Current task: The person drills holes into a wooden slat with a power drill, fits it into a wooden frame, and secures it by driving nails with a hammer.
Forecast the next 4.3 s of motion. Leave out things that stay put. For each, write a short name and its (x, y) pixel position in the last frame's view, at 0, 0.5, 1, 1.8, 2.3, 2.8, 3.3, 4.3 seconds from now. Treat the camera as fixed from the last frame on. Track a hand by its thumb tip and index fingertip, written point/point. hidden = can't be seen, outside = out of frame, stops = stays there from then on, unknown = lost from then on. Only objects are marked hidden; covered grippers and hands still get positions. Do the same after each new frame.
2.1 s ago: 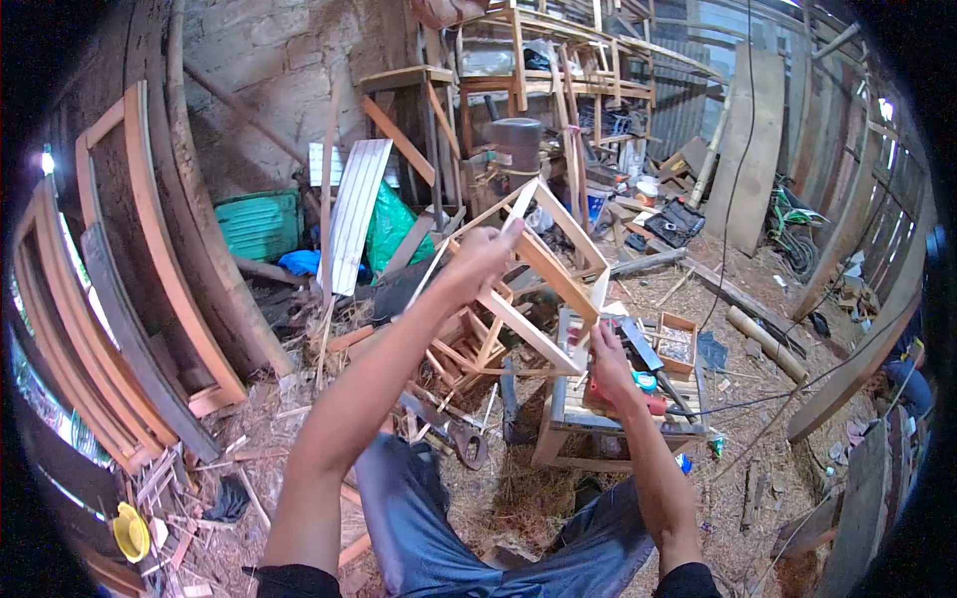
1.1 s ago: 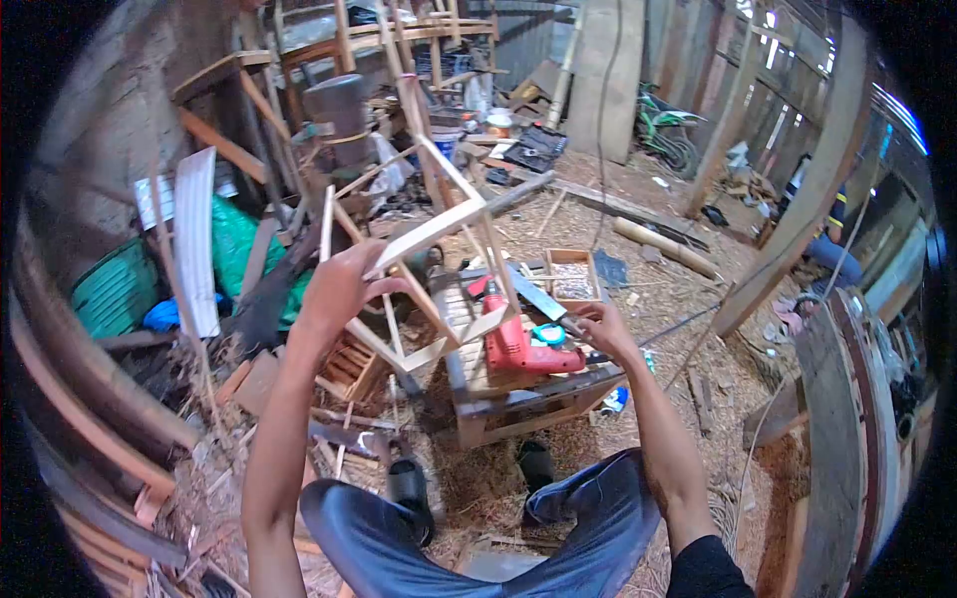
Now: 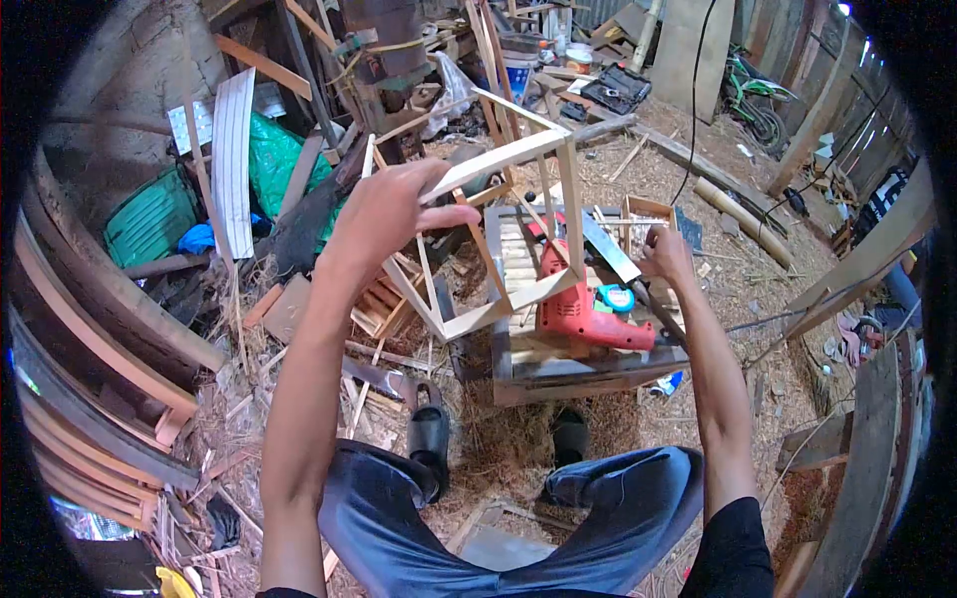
box-shaped wooden frame: (471, 217) (537, 153) (549, 155) (426, 252) (410, 253) (406, 255) (405, 253) (418, 265)
brown wooden slat: (486, 257) (548, 204) (560, 212) (443, 353) (429, 366) (425, 373) (427, 371) (440, 353)
small metal nail: hidden hidden (675, 233) (618, 259) (446, 292) (435, 284) (435, 284) hidden
left hand: (469, 214)/(447, 173) (548, 157)/(510, 111) (567, 159)/(523, 110) (455, 323)/(413, 285) (453, 328)/(423, 299) (458, 330)/(424, 301) (450, 325)/(424, 306) (423, 316)/(434, 277)
right hand: (643, 244)/(650, 238) (648, 246)/(649, 244) (677, 238)/(672, 223) (621, 254)/(607, 260) (459, 296)/(439, 260) (456, 294)/(432, 263) (455, 293)/(436, 265) (492, 331)/(499, 304)

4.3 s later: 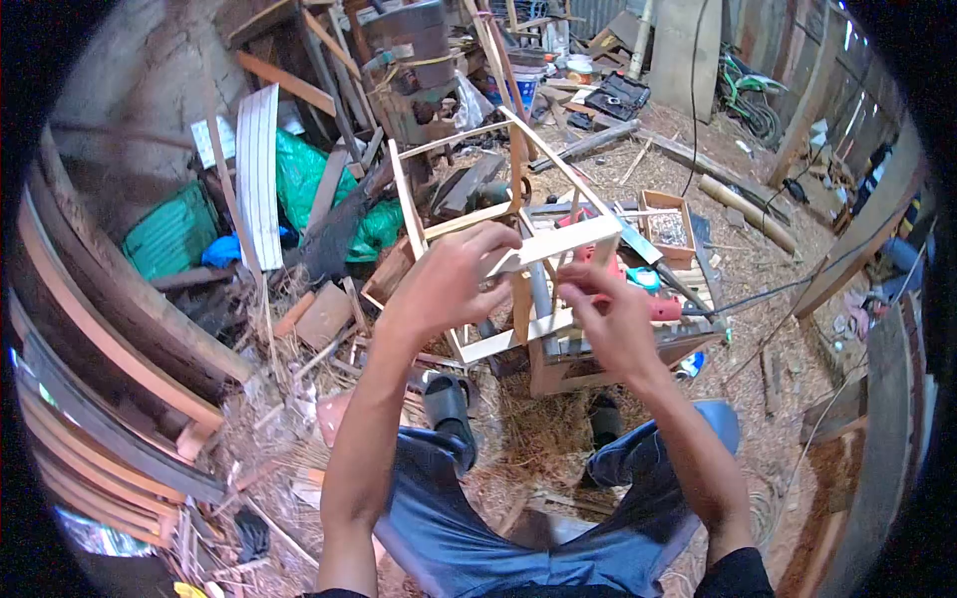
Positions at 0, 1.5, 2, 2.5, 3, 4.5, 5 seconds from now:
box-shaped wooden frame: (501, 232) (531, 222) (528, 220) (518, 216) (477, 158) (526, 221) (521, 213)
brown wooden slat: (522, 306) (530, 219) (538, 228) (531, 217) (474, 129) (501, 124) (509, 127)
left hand: (505, 276)/(515, 241) (509, 208)/(512, 182) (523, 211)/(517, 196) (513, 201)/(511, 183) (351, 131)/(349, 133) (378, 132)/(370, 150) (391, 123)/(386, 133)
right hand: (563, 287)/(564, 266) (516, 214)/(522, 211) (518, 218)/(528, 212) (523, 210)/(526, 202) (622, 196)/(592, 167) (633, 98)/(602, 139) (619, 104)/(610, 136)

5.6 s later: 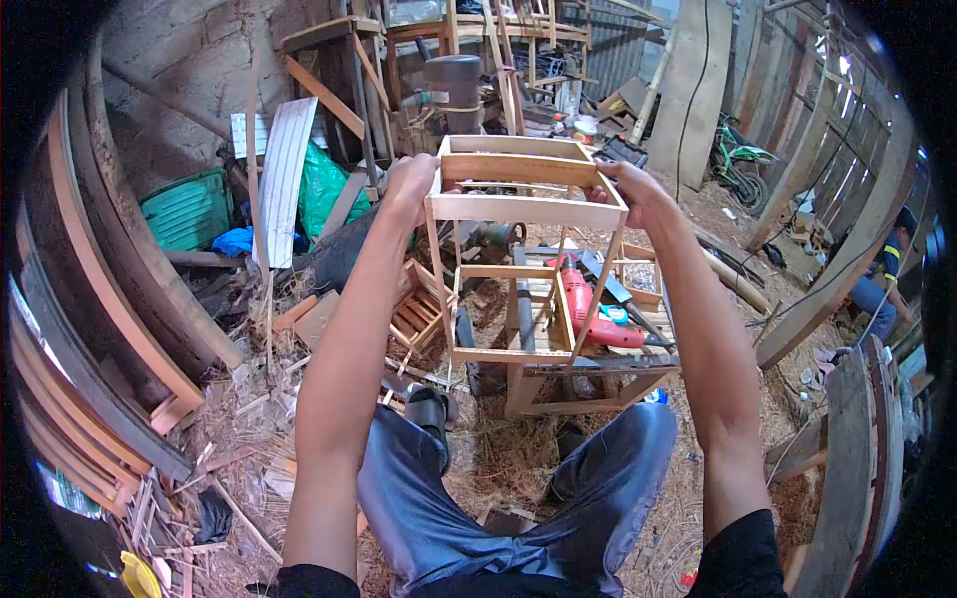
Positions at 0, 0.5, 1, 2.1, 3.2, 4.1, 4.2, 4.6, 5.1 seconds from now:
box-shaped wooden frame: (523, 242) (528, 242) (526, 242) (534, 240) (508, 199) (520, 233) (527, 231) (562, 220) (561, 244)
brown wooden slat: (520, 170) (525, 169) (523, 169) (533, 166) (529, 196) (529, 287) (527, 287) (555, 292) (570, 311)
left hand: (434, 154)/(447, 163) (433, 152)/(446, 160) (437, 159)/(444, 164) (443, 154)/(454, 158) (485, 146)/(477, 126) (520, 266)/(511, 240) (515, 274)/(513, 246) (548, 291)/(550, 266) (573, 295)/(558, 257)
right hand: (595, 158)/(587, 177) (599, 160)/(591, 173) (598, 162)/(588, 171) (606, 167)/(590, 172) (559, 262)/(567, 282) (622, 315)/(627, 299) (628, 289)/(632, 272) (632, 244)/(643, 221) (585, 275)/(581, 258)

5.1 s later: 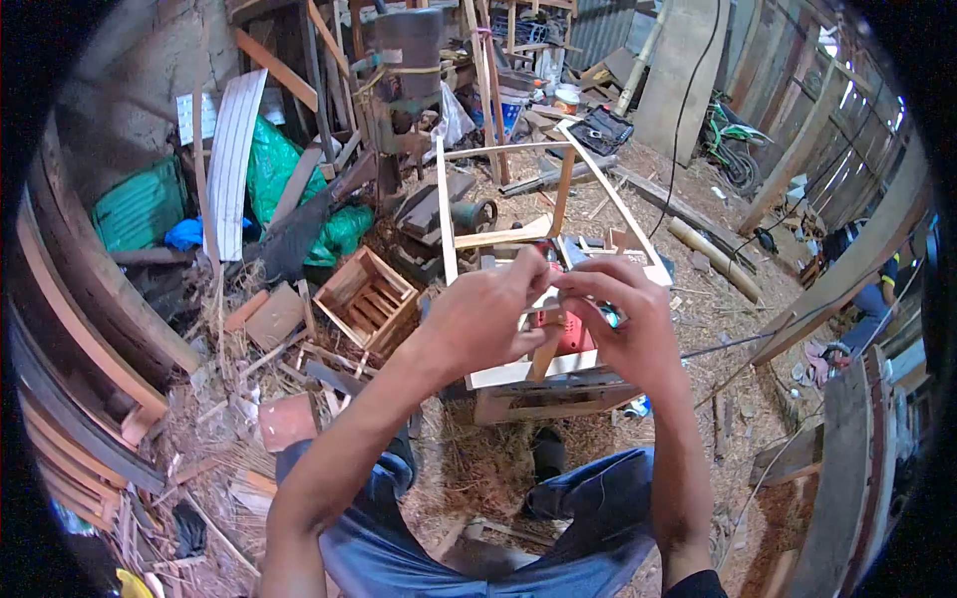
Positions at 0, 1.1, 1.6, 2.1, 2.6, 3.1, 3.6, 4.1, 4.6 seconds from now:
box-shaped wooden frame: (535, 254) (519, 262) (517, 262) (552, 266) (497, 216) (457, 240) (446, 268) (437, 300) (421, 259)
brown wooden slat: (546, 351) (535, 361) (536, 361) (553, 344) (509, 300) (471, 337) (459, 364) (465, 385) (474, 361)
hammer with wooden handle: (658, 351) (658, 351) (658, 351) (658, 351) (660, 312) (660, 283) (687, 252) (725, 259) (628, 285)
left hand: (550, 327)/(530, 273) (559, 320)/(540, 265) (558, 313)/(542, 267) (562, 315)/(554, 276) (498, 263)/(490, 213) (479, 292)/(467, 252) (479, 322)/(470, 283) (470, 348)/(452, 314) (465, 330)/(450, 299)
right hand: (570, 303)/(565, 279) (584, 282)/(582, 270) (586, 289)/(577, 275) (701, 269)/(692, 247) (631, 317)/(628, 312) (642, 308)/(642, 306) (676, 276)/(686, 269) (721, 277)/(708, 274) (609, 333)/(629, 320)

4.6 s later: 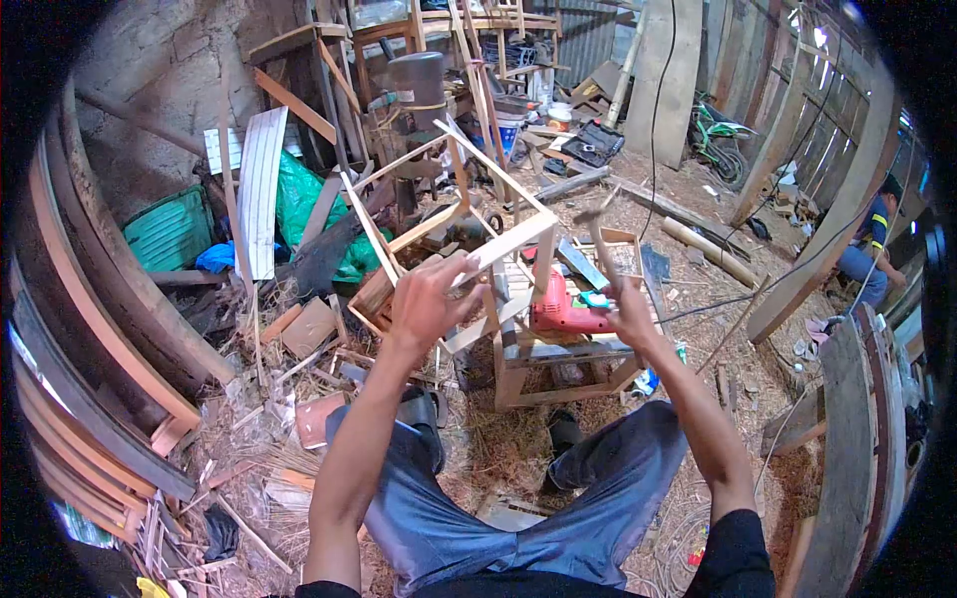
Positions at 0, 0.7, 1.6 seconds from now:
box-shaped wooden frame: (452, 239) (488, 242) (461, 273)
brown wooden slat: (490, 306) (521, 316) (517, 325)
hammer with wooden handle: (607, 262) (594, 287) (600, 258)
left hand: (483, 285)/(472, 264) (518, 299)/(511, 278) (529, 291)/(512, 273)
right hand: (595, 300)/(611, 289) (603, 319)/(613, 303) (612, 282)/(618, 273)

